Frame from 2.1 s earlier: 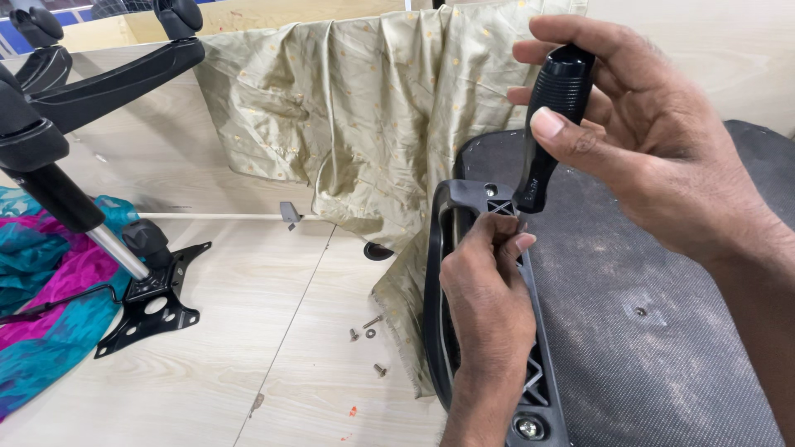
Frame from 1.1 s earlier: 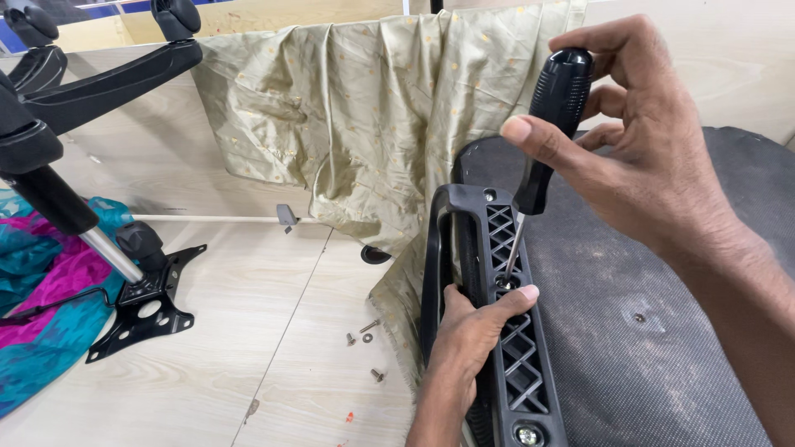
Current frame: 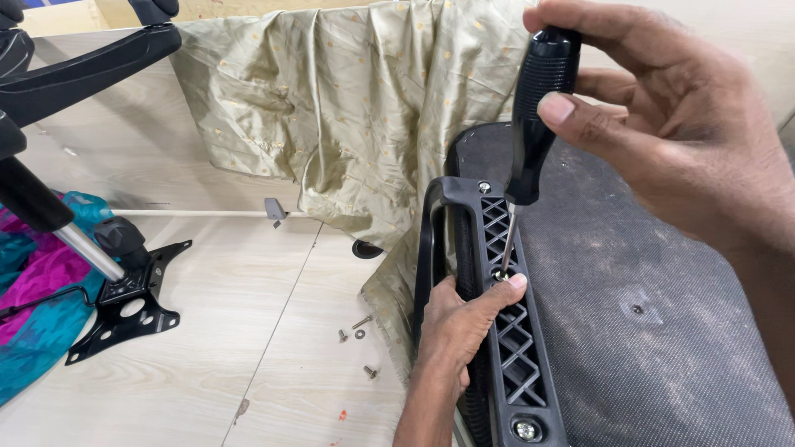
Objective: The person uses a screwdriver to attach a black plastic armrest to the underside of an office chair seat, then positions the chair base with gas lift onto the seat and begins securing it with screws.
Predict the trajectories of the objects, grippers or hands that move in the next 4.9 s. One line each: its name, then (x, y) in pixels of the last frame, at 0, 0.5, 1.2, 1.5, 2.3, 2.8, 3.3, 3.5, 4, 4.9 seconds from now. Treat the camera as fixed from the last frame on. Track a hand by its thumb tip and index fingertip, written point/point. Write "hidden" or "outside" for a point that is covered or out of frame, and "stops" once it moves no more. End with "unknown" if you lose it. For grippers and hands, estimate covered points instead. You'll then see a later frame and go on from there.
black-handled screwdriver: (532, 147) (550, 148) (554, 145) (555, 147) (560, 152) (562, 151) (558, 148) (559, 154) (548, 152) (549, 150)
left hand: (524, 284)/(496, 285) (522, 285)/(494, 286) (522, 283)/(494, 287) (523, 284)/(494, 287) (522, 284)/(493, 287) (523, 282)/(488, 286) (523, 283)/(488, 285) (525, 282)/(487, 283) (523, 280)/(487, 282) (540, 296)/(474, 313)
right hand: (547, 119)/(561, 25) (575, 88)/(572, 19) (594, 68)/(578, 1) (580, 75)/(574, 15) (561, 93)/(576, 31) (570, 87)/(580, 31) (616, 54)/(589, 19) (579, 89)/(585, 22) (568, 90)/(576, 13) (573, 121)/(560, 36)

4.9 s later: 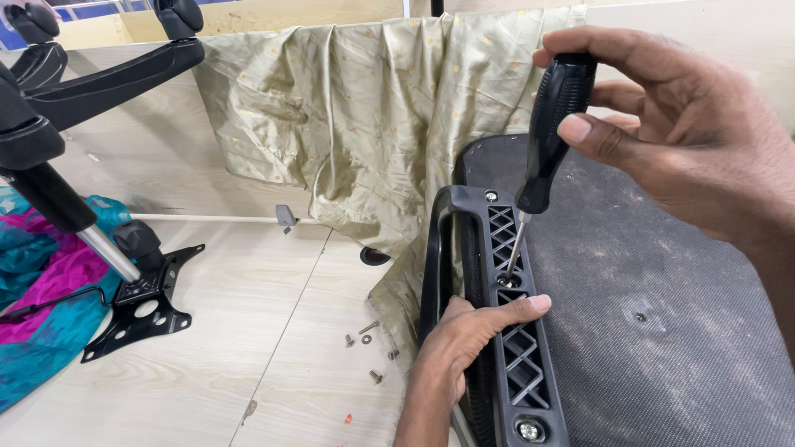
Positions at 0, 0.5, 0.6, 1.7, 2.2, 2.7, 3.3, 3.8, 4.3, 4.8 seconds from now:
black-handled screwdriver: (544, 161) (546, 163) (559, 168) (510, 158) (512, 157) (508, 156) (546, 161) (511, 158) (514, 158) (531, 161)
silver screw: (507, 282) (505, 281) (503, 283) (473, 272) (473, 273) (472, 272) (489, 277) (476, 274) (478, 272) (485, 276)
left hand: (539, 303)/(475, 321) (534, 299)/(493, 316) (534, 302)/(492, 316) (526, 296)/(489, 307) (524, 292)/(488, 309) (523, 294)/(486, 311) (528, 297)/(495, 308) (529, 297)/(500, 302) (528, 296)/(506, 308) (520, 294)/(506, 302)
right hand: (566, 134)/(553, 57) (551, 150)/(569, 66) (551, 139)/(597, 62) (529, 110)/(552, 62) (515, 120)/(535, 54) (525, 98)/(540, 55) (539, 103)/(587, 49) (527, 101)/(532, 46) (529, 86)/(526, 50) (588, 44)/(577, 66)

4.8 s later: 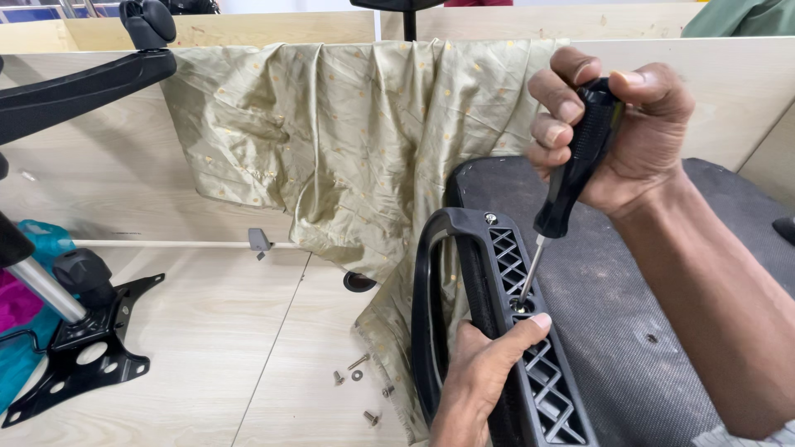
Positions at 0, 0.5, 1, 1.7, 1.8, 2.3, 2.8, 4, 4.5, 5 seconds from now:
black-handled screwdriver: (565, 189) (550, 189) (558, 186) (571, 190) (567, 191) (556, 192) (546, 201) (572, 192) (556, 185) (550, 189)
left hand: (544, 321)/(521, 328) (537, 332)/(501, 321) (539, 332)/(503, 327) (536, 332)/(500, 324) (536, 333)/(500, 322) (537, 332)/(496, 331) (577, 342)/(501, 341) (546, 331)/(525, 332) (543, 330)/(510, 328) (544, 328)/(509, 335)
right hand: (628, 77)/(614, 98) (567, 93)/(565, 109) (544, 81)/(563, 83) (627, 70)/(612, 103) (618, 72)/(605, 104) (560, 76)/(561, 101) (546, 83)/(534, 122) (627, 65)/(587, 110) (595, 77)/(578, 106) (528, 106)/(548, 109)

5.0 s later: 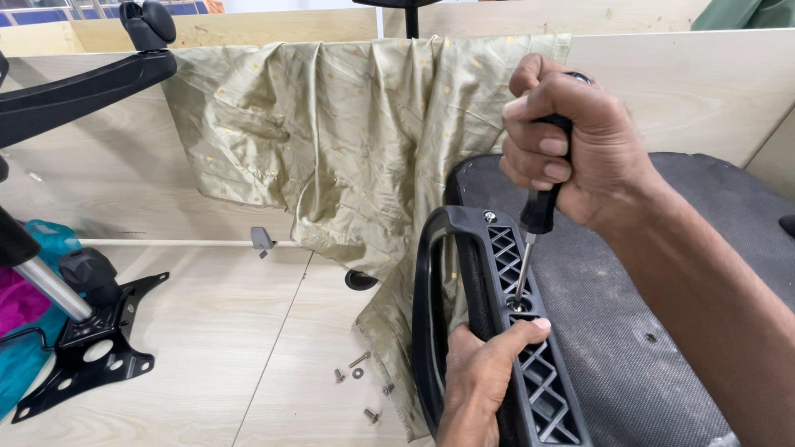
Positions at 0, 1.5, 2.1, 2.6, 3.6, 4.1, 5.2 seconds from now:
black-handled screwdriver: (545, 186) (540, 194) (577, 192) (549, 186) (535, 121) (528, 119) (525, 123)
black plastic armrest: (509, 322) (510, 323) (505, 322) (510, 327) (488, 323) (492, 324) (497, 327)
left hand: (543, 326)/(508, 333) (543, 327)/(500, 335) (541, 322)/(496, 335) (542, 328)/(505, 330) (467, 208)/(461, 241) (468, 207)/(455, 249) (469, 209)/(443, 252)
right hand: (522, 103)/(542, 106) (545, 83)/(538, 119) (618, 72)/(608, 102) (552, 142)/(569, 80) (519, 112)/(559, 17) (514, 106)/(555, 14) (513, 106)/(553, 19)

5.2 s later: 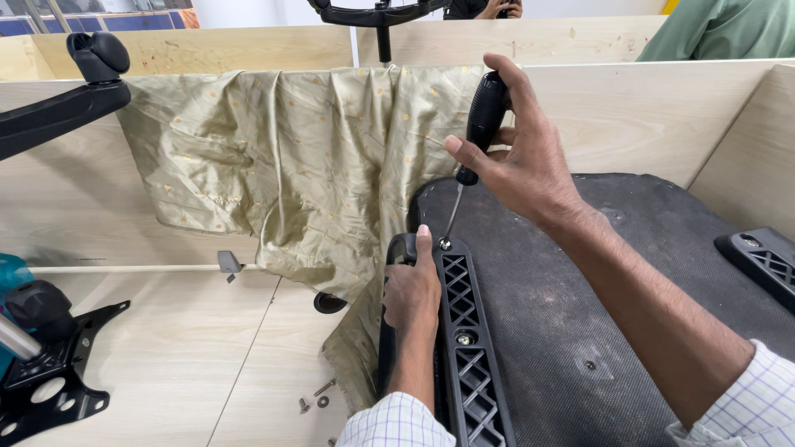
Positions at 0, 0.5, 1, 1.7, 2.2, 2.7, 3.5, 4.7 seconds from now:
left hand: (427, 232)/(406, 272) (473, 217)/(446, 220) (453, 209)/(455, 212) (470, 215)/(445, 213) (443, 219)/(449, 223) (461, 218)/(445, 216) (440, 230)/(449, 216) (471, 223)/(447, 224)
right hand: (460, 139)/(493, 59) (447, 138)/(481, 59) (460, 135)/(484, 77) (443, 158)/(465, 127) (449, 200)/(448, 160) (448, 202)/(457, 169) (447, 180)/(449, 150) (435, 169)/(469, 142)

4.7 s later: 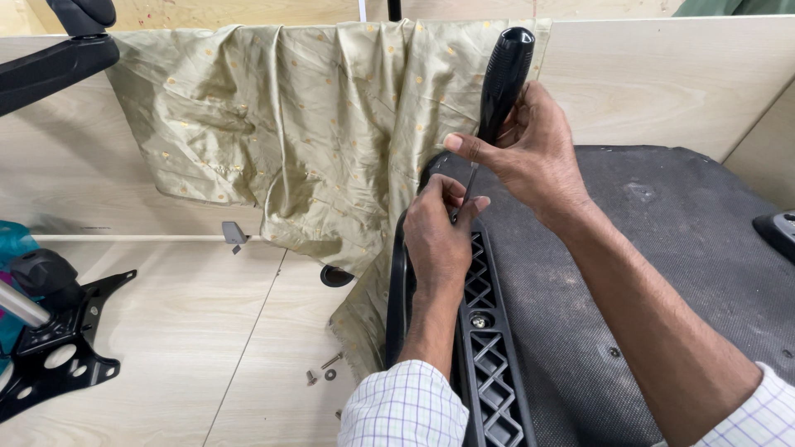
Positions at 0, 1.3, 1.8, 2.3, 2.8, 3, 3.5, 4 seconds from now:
left hand: (490, 202)/(464, 202) (469, 199)/(466, 204) (471, 193)/(467, 194) (473, 201)/(466, 203) (469, 193)/(469, 194) (487, 197)/(465, 196) (465, 196)/(467, 196) (493, 199)/(461, 191)
right hand: (453, 141)/(492, 110) (465, 126)/(494, 93) (471, 132)/(496, 85) (468, 124)/(498, 92) (468, 132)/(489, 93) (458, 140)/(486, 115) (480, 118)/(499, 80) (463, 135)/(490, 94)

